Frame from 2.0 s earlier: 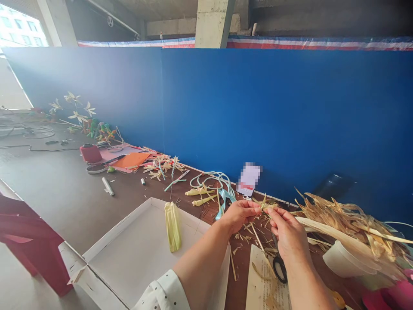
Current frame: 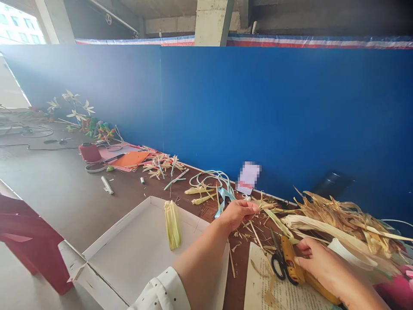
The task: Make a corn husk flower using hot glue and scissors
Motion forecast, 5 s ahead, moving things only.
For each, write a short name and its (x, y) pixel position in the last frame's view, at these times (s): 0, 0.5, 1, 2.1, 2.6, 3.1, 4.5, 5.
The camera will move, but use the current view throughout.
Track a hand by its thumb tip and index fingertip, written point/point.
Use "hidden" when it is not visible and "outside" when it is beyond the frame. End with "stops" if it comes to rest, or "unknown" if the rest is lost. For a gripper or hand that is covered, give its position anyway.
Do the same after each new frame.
yellow hot glue gun: (292, 261) (297, 250) (301, 242) (291, 232) stops

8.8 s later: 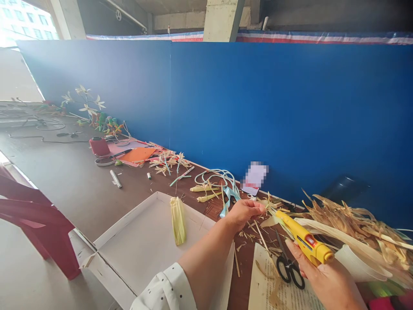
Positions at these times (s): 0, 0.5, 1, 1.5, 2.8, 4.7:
yellow hot glue gun: (301, 238) (301, 238) (302, 238) (306, 238) (298, 238) (313, 283)

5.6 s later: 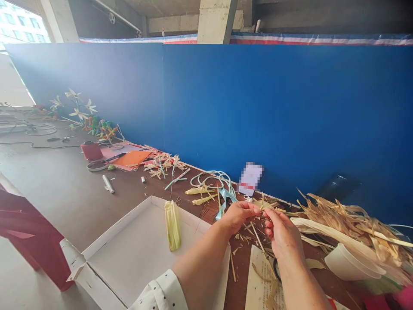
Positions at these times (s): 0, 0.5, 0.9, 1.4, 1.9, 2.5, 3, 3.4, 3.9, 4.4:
right hand: (264, 207)/(266, 210) (265, 208)/(266, 208) (264, 209)/(266, 209) (264, 208)/(264, 209) (267, 209)/(271, 207) (267, 208)/(275, 205) (268, 209)/(276, 206) (269, 209)/(274, 205) (266, 211)/(272, 207) (273, 208)/(279, 208)

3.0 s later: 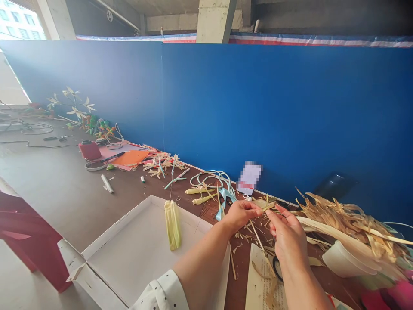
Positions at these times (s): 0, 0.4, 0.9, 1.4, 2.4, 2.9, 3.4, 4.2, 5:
left hand: (265, 212)/(261, 213) (263, 211)/(260, 213) (263, 210)/(260, 213) (264, 209)/(260, 210) (266, 211)/(262, 212) (266, 211)/(261, 212) (265, 210)/(261, 211) (262, 208)/(261, 209) (261, 209)/(261, 203)
right hand: (268, 208)/(275, 204) (269, 208)/(273, 204) (266, 209)/(272, 206) (272, 207)/(278, 207) (268, 209)/(274, 207) (269, 209)/(276, 206) (271, 209)/(276, 206) (260, 210)/(266, 206) (265, 212)/(274, 202)

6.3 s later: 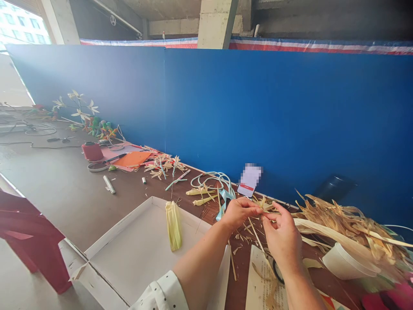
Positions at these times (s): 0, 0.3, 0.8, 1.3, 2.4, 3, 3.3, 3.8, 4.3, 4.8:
left hand: (265, 210)/(260, 210) (265, 210)/(259, 210) (264, 211)/(260, 210) (257, 204)/(253, 203) (261, 209)/(256, 208) (261, 208)/(257, 208) (262, 209)/(257, 210) (262, 209)/(257, 209) (260, 207)/(256, 208) (259, 207)/(256, 207)
right hand: (264, 214)/(273, 202) (264, 214)/(274, 202) (263, 214)/(272, 202) (278, 219)/(278, 216) (260, 269)/(262, 273) (275, 269)/(278, 279) (290, 282)/(281, 285) (283, 274)/(280, 278) (275, 214)/(274, 211) (271, 208)/(269, 204)

